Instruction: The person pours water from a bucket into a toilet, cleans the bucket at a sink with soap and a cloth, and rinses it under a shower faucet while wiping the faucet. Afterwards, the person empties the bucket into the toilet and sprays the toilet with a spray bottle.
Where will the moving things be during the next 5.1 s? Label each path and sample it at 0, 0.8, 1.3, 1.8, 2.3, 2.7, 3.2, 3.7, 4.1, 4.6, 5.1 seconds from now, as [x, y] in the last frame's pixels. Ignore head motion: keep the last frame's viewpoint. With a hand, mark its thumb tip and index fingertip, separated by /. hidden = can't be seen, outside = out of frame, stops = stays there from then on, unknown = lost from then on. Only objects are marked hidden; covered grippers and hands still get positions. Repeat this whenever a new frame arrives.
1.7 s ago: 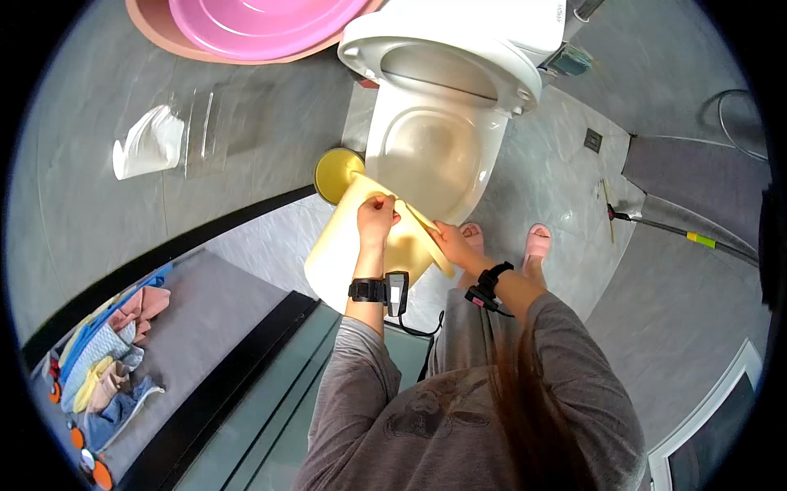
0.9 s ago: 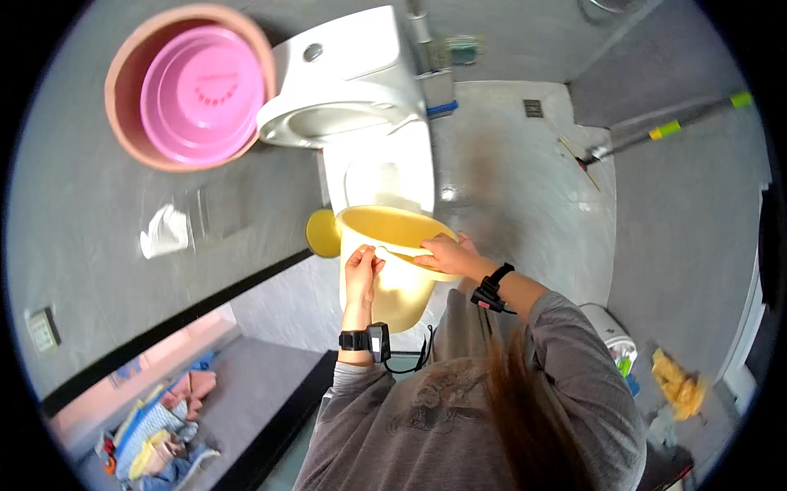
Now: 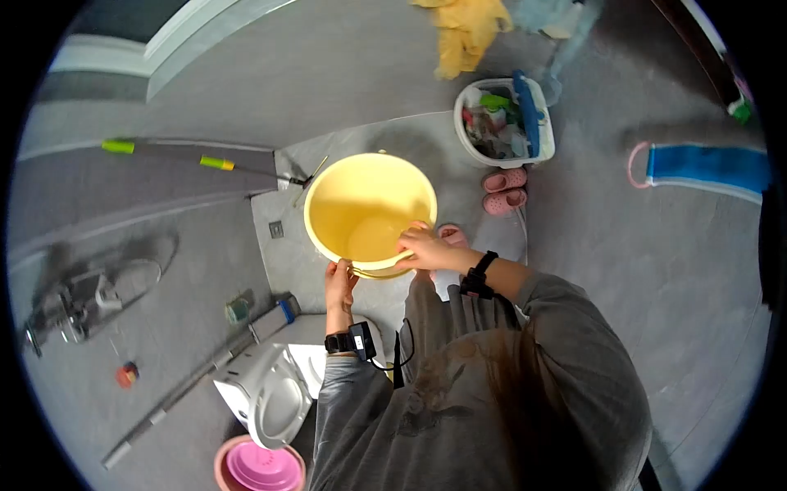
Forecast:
large yellow bucket: [370, 215] [412, 158] [417, 137] [413, 136] [422, 135] [422, 138] [405, 143] [342, 171] [328, 188] [363, 166] [401, 154]
pink spray bottle with green trigger: [494, 109] [494, 109] [494, 113] [496, 130] [496, 126] [497, 128] [493, 122] [447, 112] outside hidden hidden
left hand: [345, 257]/[346, 255] [364, 202]/[364, 204] [384, 194]/[384, 192] [382, 193]/[383, 192] [392, 192]/[391, 191] [392, 195]/[392, 194] [380, 204]/[379, 203] [336, 236]/[337, 234] [335, 244]/[336, 242] [354, 229]/[355, 229] [374, 212]/[375, 212]
right hand: [400, 263]/[402, 247] [503, 145]/[512, 143] [486, 116]/[500, 111] [491, 125]/[503, 123] [490, 124]/[508, 112] [488, 127]/[506, 114] [488, 130]/[503, 112] [451, 133]/[450, 96] outside [461, 66]/[464, 57] [466, 97]/[471, 88]

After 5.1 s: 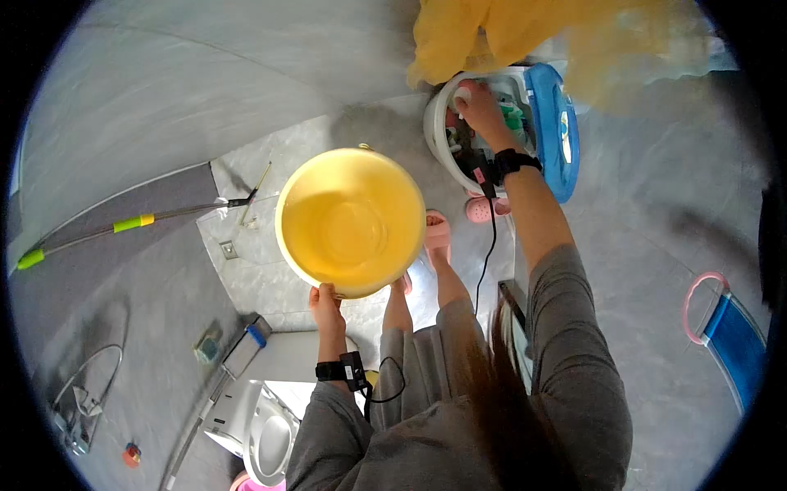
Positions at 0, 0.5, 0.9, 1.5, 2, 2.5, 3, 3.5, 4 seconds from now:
large yellow bucket: [350, 222] [368, 217] [363, 222] [353, 251] [563, 149] [531, 149] stops
white detergent bottle: [464, 98] [476, 120] [476, 124] hidden hidden hidden hidden hidden hidden
blue lid of the white tub: [553, 131] [553, 131] [553, 131] [485, 126] [485, 126] [485, 126] [485, 126] hidden hidden
left hand: [326, 279]/[326, 278] [342, 275]/[340, 272] [336, 281]/[335, 282] [290, 333]/[294, 318] [462, 131]/[466, 135] [364, 192]/[360, 174] [187, 404]/[198, 369] [142, 404]/[154, 363] [215, 468]/[216, 438]
right hand: [455, 94]/[462, 79] [492, 174]/[492, 167] [538, 188]/[550, 173] [495, 215]/[489, 191] [604, 205]/[583, 186] [549, 247]/[536, 254] [236, 415]/[215, 342] unknown

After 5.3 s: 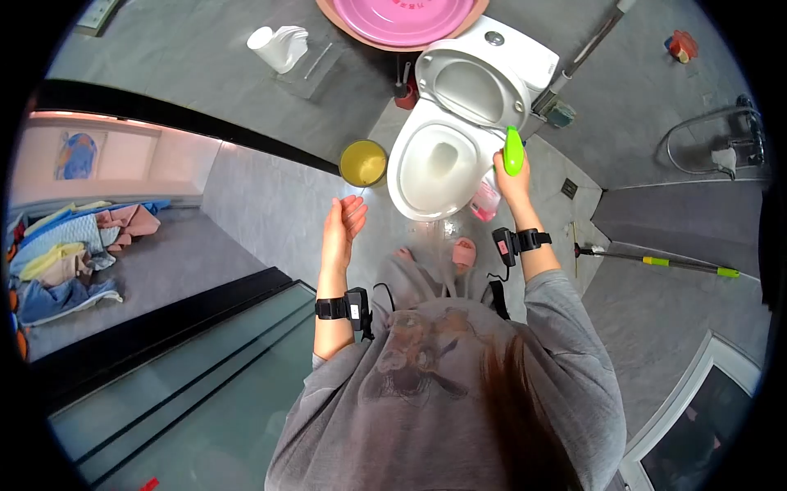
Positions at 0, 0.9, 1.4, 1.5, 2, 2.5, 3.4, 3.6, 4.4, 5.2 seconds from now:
pink spray bottle with green trigger: [498, 179] [466, 180] [451, 164] [450, 163] [435, 164] [428, 191] [462, 228] [457, 249] [416, 272] [413, 205]
left hand: [334, 197]/[354, 195] [274, 154]/[295, 160] [254, 157]/[274, 161] [255, 157]/[273, 161] [256, 156]/[276, 159] [263, 162]/[283, 166] [292, 165]/[309, 173] [302, 165]/[319, 175] [308, 199]/[324, 206] [292, 208]/[310, 213]
right hand: [496, 152]/[504, 142] [470, 142]/[479, 143] [447, 124]/[462, 122] [442, 120]/[456, 118] [420, 123]/[434, 122] [413, 155]/[428, 153] [464, 193]/[478, 191] [463, 217]/[477, 216] [404, 253]/[417, 244] [397, 179]/[407, 176]

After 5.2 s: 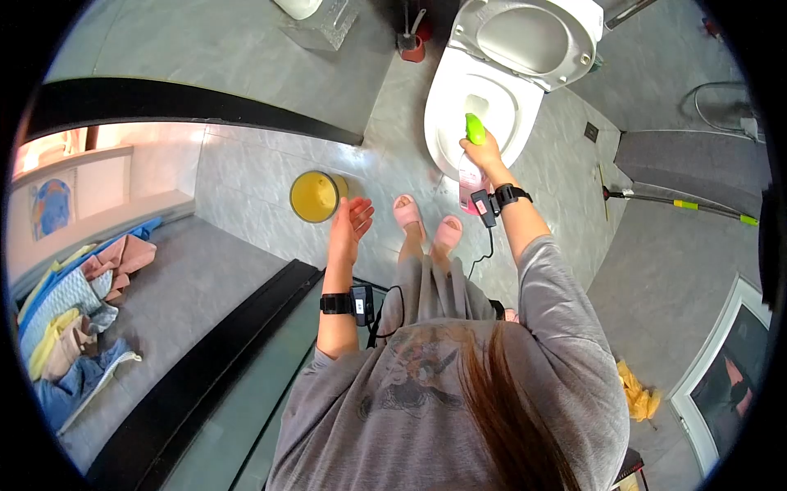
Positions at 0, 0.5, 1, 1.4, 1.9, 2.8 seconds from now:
pink spray bottle with green trigger: [472, 168] [509, 177] [502, 221] [484, 204] [488, 171] [487, 226]
left hand: [341, 195]/[361, 196] [348, 183]/[367, 186] [359, 184]/[377, 188] [362, 195]/[380, 198] [360, 197]/[378, 200] [379, 179]/[392, 185]
right hand: [459, 141]/[467, 136] [508, 139]/[516, 136] [495, 196]/[503, 185] [476, 186]/[484, 175] [477, 146]/[489, 139] [482, 200]/[489, 191]

